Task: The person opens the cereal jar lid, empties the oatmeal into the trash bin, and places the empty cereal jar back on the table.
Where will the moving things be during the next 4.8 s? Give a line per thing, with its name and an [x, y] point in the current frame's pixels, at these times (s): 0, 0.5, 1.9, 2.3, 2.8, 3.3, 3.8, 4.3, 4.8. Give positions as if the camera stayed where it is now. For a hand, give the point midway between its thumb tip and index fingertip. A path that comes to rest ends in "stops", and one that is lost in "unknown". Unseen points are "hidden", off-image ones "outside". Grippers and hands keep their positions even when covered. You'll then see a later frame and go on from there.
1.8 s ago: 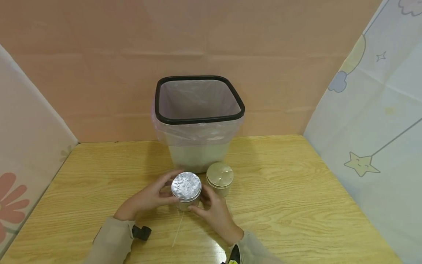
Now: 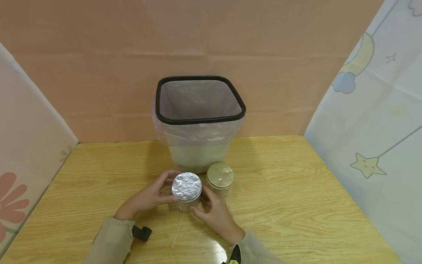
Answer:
silver metal jar lid: [187, 186] [187, 186] [186, 186] [186, 186] [178, 178] [154, 168] [153, 184] [162, 173] [157, 164]
clear plastic cereal jar: [188, 202] [188, 202] [188, 203] [188, 203] [187, 197] stops
left hand: [182, 187] [182, 187] [183, 187] [183, 187] [173, 179] [147, 166] [152, 174] [152, 177] [149, 174]

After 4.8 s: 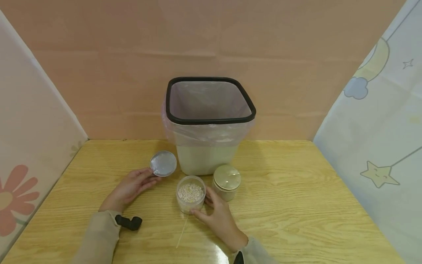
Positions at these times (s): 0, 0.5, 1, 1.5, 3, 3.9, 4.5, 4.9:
silver metal jar lid: [164, 164] [162, 171] [162, 178] stops
clear plastic cereal jar: [191, 194] [191, 194] [191, 194] [191, 195] [191, 194] [193, 192] [207, 180] [219, 167]
left hand: [155, 172] [153, 177] [150, 180] [151, 179] [189, 195] [189, 194] [200, 180] [211, 167]
right hand: [198, 200] [198, 199] [198, 200] [198, 200] [198, 200] [200, 200] [217, 186] [232, 171]

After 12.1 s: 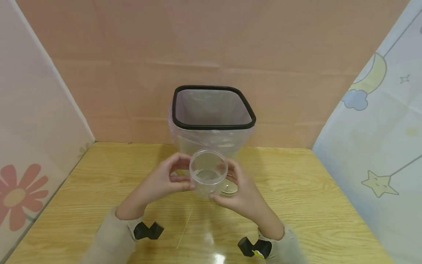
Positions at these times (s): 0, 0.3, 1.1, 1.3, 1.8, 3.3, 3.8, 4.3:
clear plastic cereal jar: [208, 173] [203, 180] [194, 190] [192, 192] [191, 195] [176, 186] [174, 184] [174, 183]
left hand: [198, 176] [194, 182] [188, 191] [187, 193] [184, 197] [170, 187] [168, 185] [166, 178]
right hand: [217, 180] [212, 186] [202, 196] [199, 198] [198, 202] [183, 192] [181, 188] [186, 187]

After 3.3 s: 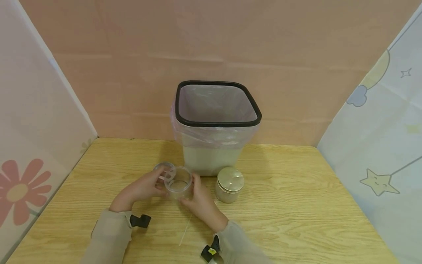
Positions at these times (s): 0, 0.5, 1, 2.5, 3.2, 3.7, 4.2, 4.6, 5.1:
clear jar with gold lid: [229, 185] [229, 185] [229, 185] [229, 185] [228, 184] [226, 184] [224, 187] [221, 190] [221, 192]
left hand: [173, 184] [171, 182] [168, 175] [212, 180] [223, 185] [221, 186] [221, 188] [221, 191] [221, 192]
right hand: [186, 189] [183, 186] [189, 184] [231, 170] [235, 174] [230, 179] [227, 183] [224, 186] [224, 189]

